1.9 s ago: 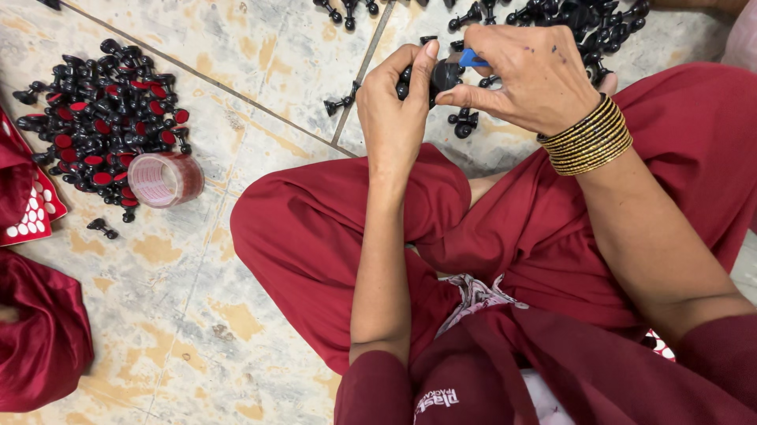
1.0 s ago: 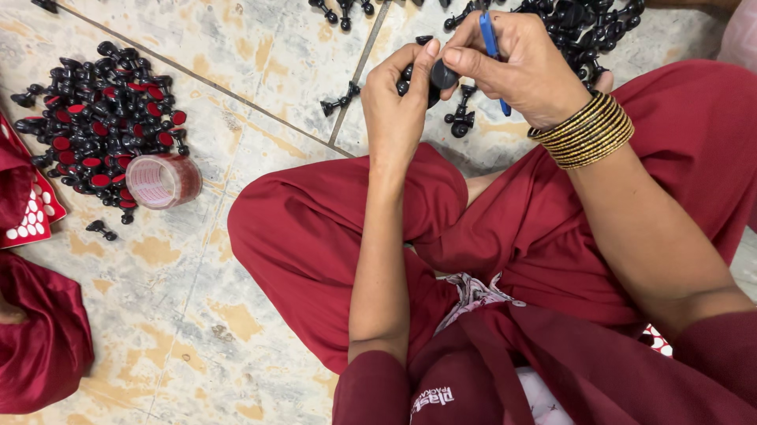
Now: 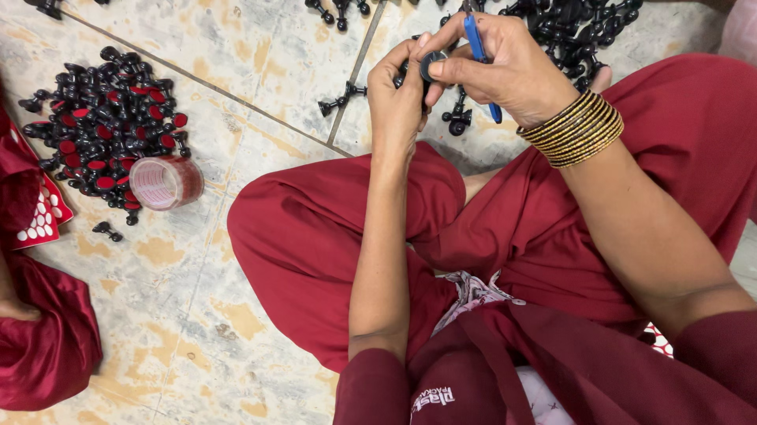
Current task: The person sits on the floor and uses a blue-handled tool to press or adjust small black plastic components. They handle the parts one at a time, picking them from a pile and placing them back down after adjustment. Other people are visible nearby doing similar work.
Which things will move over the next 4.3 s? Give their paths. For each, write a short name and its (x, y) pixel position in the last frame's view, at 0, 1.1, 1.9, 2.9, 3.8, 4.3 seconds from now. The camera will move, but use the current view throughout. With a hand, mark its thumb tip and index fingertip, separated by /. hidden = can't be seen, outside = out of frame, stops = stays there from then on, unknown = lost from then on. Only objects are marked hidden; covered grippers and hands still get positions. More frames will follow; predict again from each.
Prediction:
blue-handled cutter: (477, 45) (526, 64) (513, 119) (488, 89) (432, 119) (409, 145)
handful of black chess pawns: (425, 71) (336, 185) (153, 327) (167, 333) stops
black chess pawn: hidden hidden hidden (388, 132) (378, 155) (379, 159)
left hand: (420, 37)/(439, 52) (301, 190)/(317, 175) (147, 309)/(100, 342) (367, 135)/(381, 123) (338, 117)/(372, 163) (340, 121)/(369, 165)
right hand: (434, 67)/(430, 60) (481, 63)/(480, 87) (443, 64)/(446, 72) (462, 125)/(447, 94) (400, 166)/(405, 126) (383, 195)/(428, 153)

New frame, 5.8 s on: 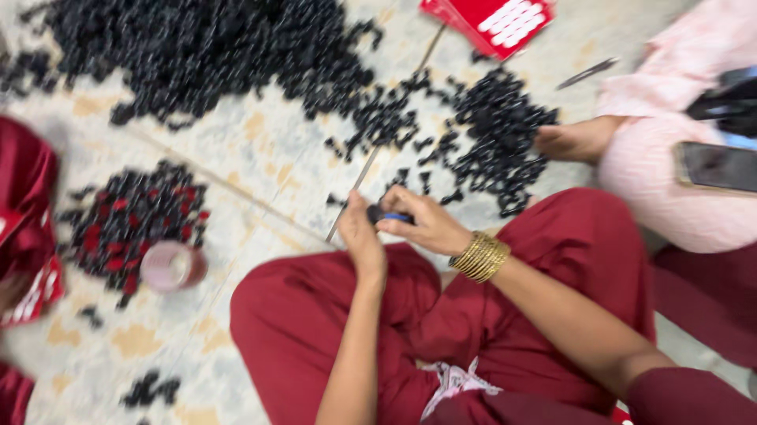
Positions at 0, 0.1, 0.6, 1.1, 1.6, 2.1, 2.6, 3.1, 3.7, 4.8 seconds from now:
blue-handled cutter: (396, 217) (401, 204) (408, 215) (406, 202) (418, 195) (413, 203) (411, 207) (401, 208) (398, 218) (405, 212)
black chess pawn: (373, 214) (380, 210) (382, 228) (377, 217) (391, 208) (392, 210) (388, 210) (380, 208) (376, 213) (373, 225)
left hand: (353, 199)/(370, 220) (361, 208)/(374, 211) (362, 207)/(385, 207) (367, 214)/(378, 208) (388, 215)/(384, 204) (389, 219)/(388, 206) (382, 213)/(380, 206) (372, 213)/(366, 208) (367, 219)/(364, 214) (373, 224)/(363, 229)
right hand: (383, 226)/(388, 212) (380, 221)/(375, 203) (393, 221)/(388, 226) (388, 212)/(379, 209) (399, 208)/(390, 205) (395, 216)/(390, 209) (393, 233)/(414, 210) (385, 222)/(407, 210) (379, 230)/(400, 220) (387, 225)/(378, 220)

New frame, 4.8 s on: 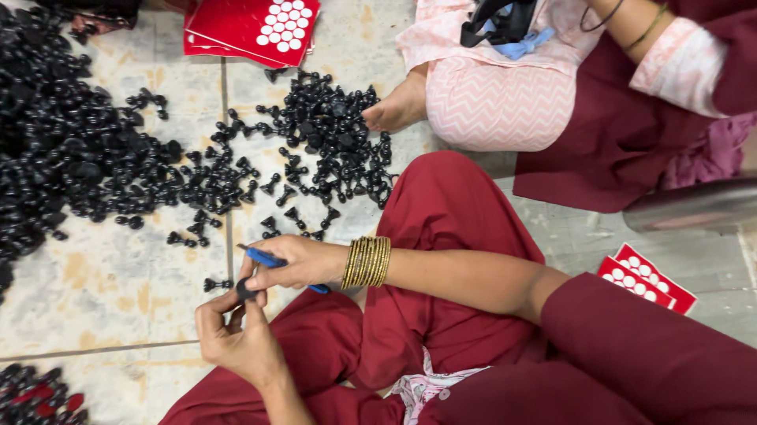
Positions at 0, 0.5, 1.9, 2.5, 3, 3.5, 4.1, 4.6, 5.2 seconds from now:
blue-handled cutter: (267, 260) (274, 254) (263, 222) (288, 204) (260, 237) (250, 259) (262, 252) (319, 261) (268, 236)
black chess pawn: (246, 290) (261, 291) outside outside stops
black chess pawn: (216, 284) (216, 284) (216, 284) (236, 273) (255, 261) (263, 272) (275, 274) (245, 320) hidden
left hand: (249, 287)/(240, 299) (261, 288)/(256, 292) outside (229, 255)/(228, 248) (227, 279)/(240, 265) (219, 266)/(257, 254) (242, 268)/(277, 263) (196, 303)/(214, 307) (247, 271)/(234, 249)
right hand: (253, 286)/(246, 284) (252, 280)/(259, 282) (278, 231)/(261, 227) (306, 206)/(291, 201) (260, 267)/(242, 250) (248, 295)/(236, 279) (253, 278)/(259, 276) (323, 261)/(318, 254) (254, 234)/(251, 239)

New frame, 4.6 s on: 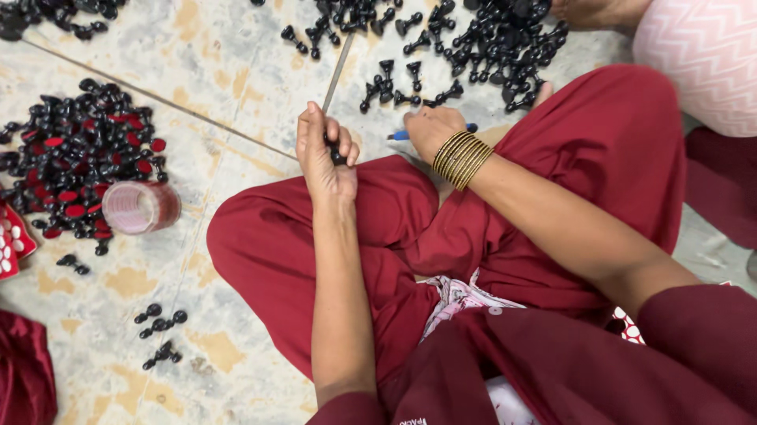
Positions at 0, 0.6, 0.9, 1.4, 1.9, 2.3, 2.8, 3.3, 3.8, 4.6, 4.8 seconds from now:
blue-handled cutter: (414, 133) (413, 70) (402, 74) (410, 60) (390, 65) (405, 57) (398, 90) (394, 94) (392, 104) (332, 51) (342, 39)
black chess pawn: hidden (383, 78) (380, 91) (380, 87) (364, 96) (380, 91) (370, 101) (370, 101) (366, 104) (283, 112) (258, 101)
left hand: (308, 108)/(319, 121) (380, 95)/(374, 67) (375, 92)/(377, 75) (381, 93)/(381, 77) (356, 97)/(359, 85) (386, 104)/(387, 82) (371, 107)/(370, 86) (364, 111)/(361, 86) (361, 116)/(357, 90) (248, 85)/(262, 74) (238, 80)/(218, 52)
right hand: (418, 136)/(416, 127) (402, 61)/(392, 66) (393, 70)/(384, 73) (394, 64)/(391, 70) (370, 90)/(372, 76) (385, 86)/(385, 74) (381, 126)/(412, 98) (371, 122)/(399, 96) (365, 123)/(403, 112) (328, 68)/(328, 54) unknown

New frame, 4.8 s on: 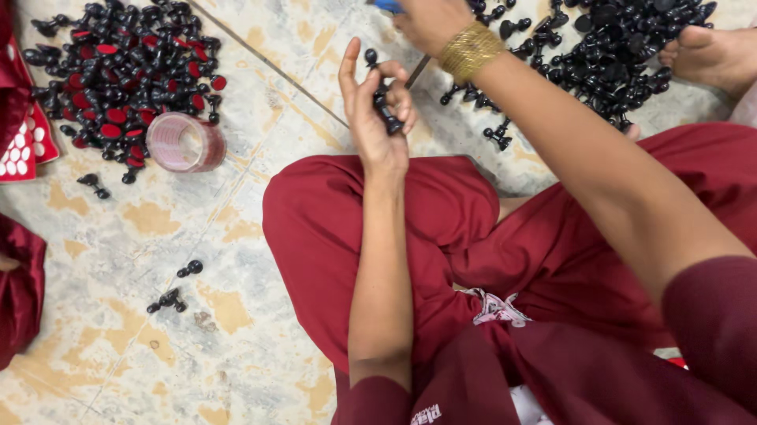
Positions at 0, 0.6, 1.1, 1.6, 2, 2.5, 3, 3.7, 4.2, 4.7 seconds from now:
blue-handled cutter: (479, 58) (527, 31) (472, 100) (505, 96) (506, 131) (493, 139) (556, 129) (553, 105) (547, 110) (550, 112)
black chess pawn: (381, 100) (431, 127) (413, 159) (444, 181) (460, 187) hidden hidden hidden hidden hidden
black chess pawn: hidden hidden hidden hidden (479, 157) (443, 147) (497, 123) (511, 118) (519, 123) (521, 130)
left hand: (371, 74)/(357, 38) (423, 87)/(436, 88) (402, 112)/(407, 133) (457, 133)/(464, 127) (470, 144)/(476, 138) (466, 143)/(460, 141) (498, 134)/(498, 118) (502, 128)/(507, 110) (504, 132)/(514, 111) (507, 138)/(514, 119)

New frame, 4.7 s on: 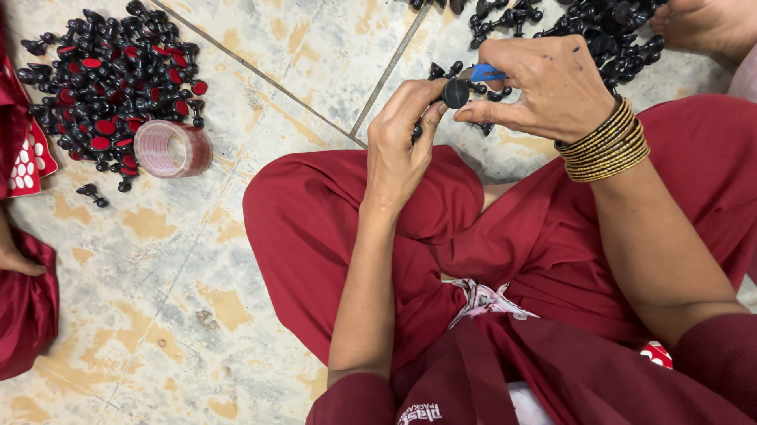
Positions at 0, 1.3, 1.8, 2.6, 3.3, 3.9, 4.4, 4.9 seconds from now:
blue-handled cutter: (486, 73) (484, 76) (486, 75) (482, 77) (467, 99) (467, 110) (467, 103) (468, 104)
black chess pawn: (454, 93) (456, 95) (447, 88) (439, 105) (436, 110) (436, 111) (438, 116) (439, 118)
left hand: (442, 103)/(444, 82) (444, 106)/(445, 85) (436, 100)/(436, 82) (432, 115)/(432, 99) (431, 114)/(434, 103) (426, 120)/(433, 104) (429, 123)/(437, 107) (432, 124)/(438, 110)
right hand: (456, 121)/(504, 80) (459, 119)/(497, 84) (454, 111)/(471, 83) (450, 98)/(434, 90) (442, 137)/(474, 99) (439, 137)/(477, 113) (440, 141)/(474, 100) (441, 142)/(477, 103)

